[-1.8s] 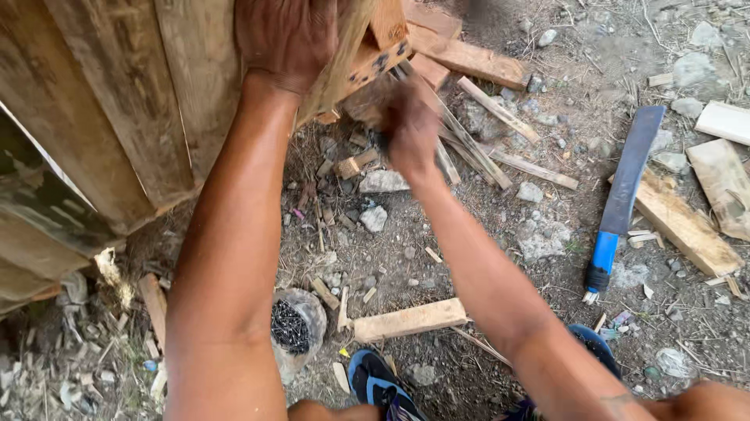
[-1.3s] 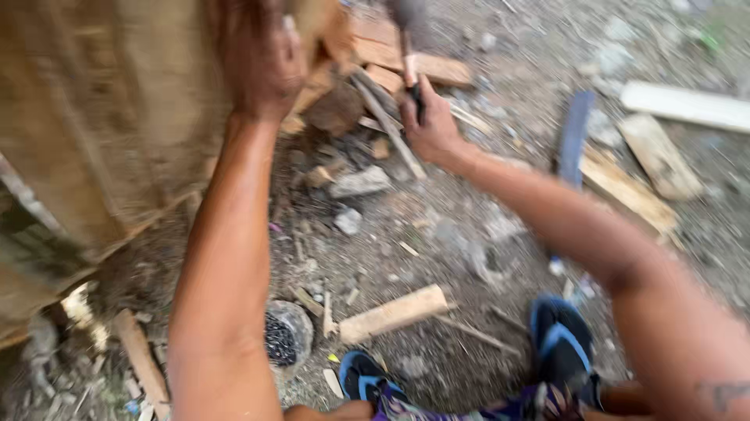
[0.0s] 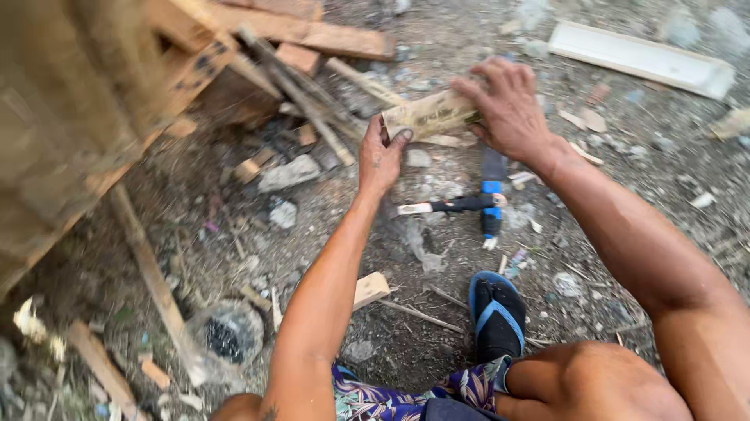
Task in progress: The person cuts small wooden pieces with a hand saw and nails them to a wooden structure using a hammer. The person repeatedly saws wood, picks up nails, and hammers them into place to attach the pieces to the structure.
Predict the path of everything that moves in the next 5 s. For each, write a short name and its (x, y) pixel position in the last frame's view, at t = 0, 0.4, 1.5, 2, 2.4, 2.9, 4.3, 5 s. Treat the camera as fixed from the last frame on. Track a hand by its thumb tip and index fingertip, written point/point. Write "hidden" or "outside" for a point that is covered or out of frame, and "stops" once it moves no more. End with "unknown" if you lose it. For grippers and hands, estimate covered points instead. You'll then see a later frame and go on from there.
machete with blue handle: (493, 178) (468, 141) (290, 147) (273, 160) (205, 103) (186, 90) (220, 91) (233, 106)
short tan bamboo slat: (431, 113) (245, 99) (184, 156) (190, 105) (156, 78) (142, 62) (141, 66) (160, 58)
left hand: (410, 134)/(399, 113) (260, 136)/(252, 125) (199, 111)/(192, 103) (213, 140)/(207, 132) (216, 80)/(218, 77) (182, 80)/(212, 74) (198, 53)/(206, 71) (199, 53)/(182, 89)
right hand: (474, 128)/(470, 80) (457, 166)/(485, 141) (307, 110)/(318, 83) (286, 100)/(308, 85) (209, 41)/(231, 17) (199, 35)/(227, 12) (222, 30)/(256, 18) (302, 123)/(297, 95)

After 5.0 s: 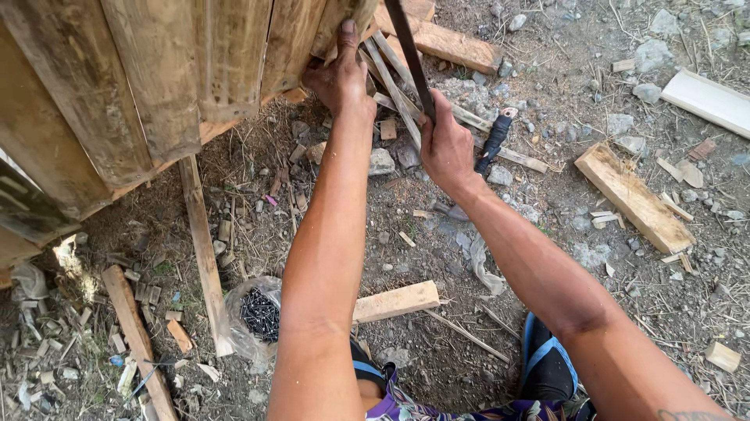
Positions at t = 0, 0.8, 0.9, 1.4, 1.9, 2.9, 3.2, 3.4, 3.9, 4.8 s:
machete with blue handle: (420, 84) (424, 113) (445, 106) (634, 72) (689, 181) (741, 162) (640, 183) (657, 185) (647, 194) outside
short tan bamboo slat: (342, 23) (339, 24) (336, 21) (439, 45) (626, 198) (636, 184) (631, 191) (639, 192) (635, 197) (635, 188)
left hand: (349, 28)/(310, 59) (346, 20)/(306, 51) (344, 22)/(306, 53) (449, 68)/(418, 58) (611, 211)/(594, 191) (604, 228)/(594, 218) (608, 232)/(597, 214) (604, 231)/(602, 207) (603, 227)/(601, 219) (591, 230)/(589, 214)
right hand: (426, 118)/(436, 90) (442, 155)/(444, 131) (452, 145)/(458, 124) (624, 89)/(635, 79) (662, 245)/(680, 240) (704, 237)/(734, 223) (647, 239)/(666, 234) (654, 243)/(671, 236) (651, 245)/(670, 240) (746, 249)/(748, 247)

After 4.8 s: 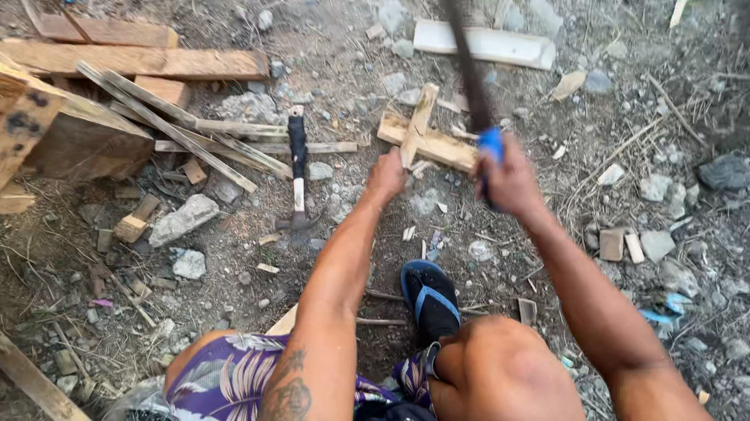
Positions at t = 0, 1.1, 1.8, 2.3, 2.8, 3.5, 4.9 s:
machete with blue handle: (475, 94) (430, 145) (434, 146) (599, 66) (457, 130) (424, 140) (430, 167)
short tan bamboo slat: (418, 124) (426, 133) (434, 139) (432, 142) (426, 151) (428, 144) (429, 150)
left hand: (405, 173)/(398, 160) (400, 174)/(398, 166) (404, 181)/(402, 175) (410, 181)/(407, 177) (401, 173)/(396, 161) (401, 168)/(400, 168) (401, 181)/(404, 154)
right hand: (487, 151)/(489, 148) (446, 168)/(457, 157) (443, 177)/(453, 164) (546, 121)/(552, 109) (459, 175)/(458, 173) (443, 185)/(451, 174) (437, 205)/(441, 194)

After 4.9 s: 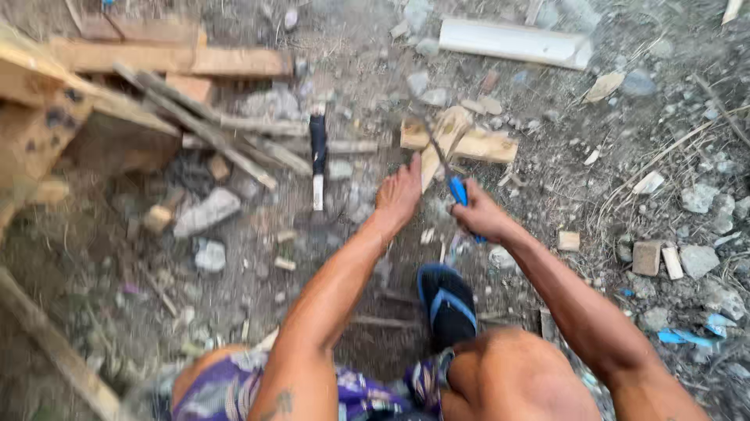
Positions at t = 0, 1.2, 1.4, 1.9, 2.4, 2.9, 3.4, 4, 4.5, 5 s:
machete with blue handle: (443, 161) (444, 128) (433, 122) (435, 121) (506, 89) (488, 124) (466, 124) (446, 112) (434, 114) (441, 108)
short tan bamboo slat: (443, 143) (440, 138) (443, 140) (441, 139) (428, 165) (420, 177) (429, 142) (431, 136) (429, 130) (434, 122)
left hand: (413, 175)/(416, 146) (423, 159)/(416, 153) (419, 172)/(415, 158) (415, 191)/(407, 173) (418, 194)/(411, 181) (417, 204)/(395, 170) (426, 157)/(413, 155) (429, 154)/(418, 159) (430, 151)/(422, 155) (435, 148)/(429, 151)
right hand: (450, 202)/(455, 190) (451, 180)/(452, 179) (461, 183)/(468, 165) (454, 187)/(465, 166) (494, 156)/(508, 139) (476, 173)/(478, 172) (477, 185)/(488, 167) (468, 175)/(474, 165) (458, 173)/(467, 158) (459, 172)/(470, 158)

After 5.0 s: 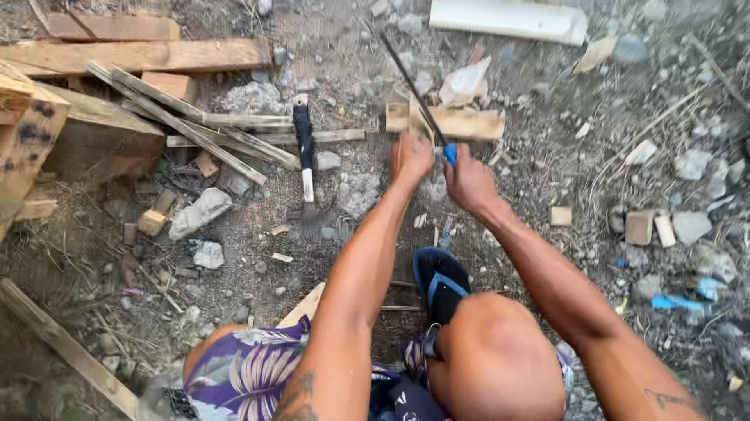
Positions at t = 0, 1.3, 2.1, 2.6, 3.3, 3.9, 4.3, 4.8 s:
claw hammer with black taped grip: (306, 160) (306, 160) (306, 160) (306, 160) (306, 160) (297, 154) (234, 181) (165, 217)
machete with blue handle: (422, 108) (430, 136) stops
short tan bamboo slat: (418, 122) (259, 135) (114, 287) (104, 164) (27, 145) hidden hidden hidden
left hand: (421, 147)/(416, 150) (255, 174)/(260, 165) (199, 403)/(207, 401) (172, 410)/(174, 407) (35, 192)/(53, 187) outside/(19, 167) (7, 138)/(36, 142) (27, 150)/(45, 155)
right hand: (444, 169)/(454, 155) (277, 174)/(269, 157) (140, 297)/(152, 284) (132, 186)/(137, 173) (65, 136)/(68, 125) (296, 193)/(283, 191) (236, 206)/(239, 189) (169, 246)/(159, 258)

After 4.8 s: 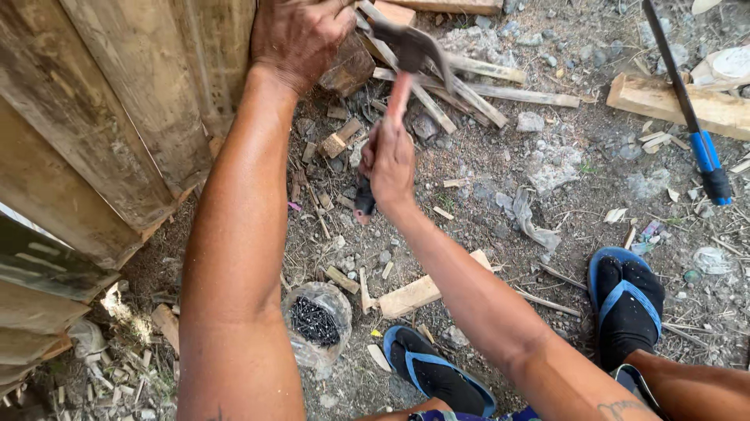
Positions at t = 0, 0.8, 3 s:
claw hammer with black taped grip: (396, 108) (403, 117) (369, 119)
left hand: (331, 17)/(336, 27) (334, 17)/(338, 30) (293, 87)/(314, 64)
right hand: (400, 128)/(381, 141) (388, 131)/(371, 146) (362, 114)/(356, 134)

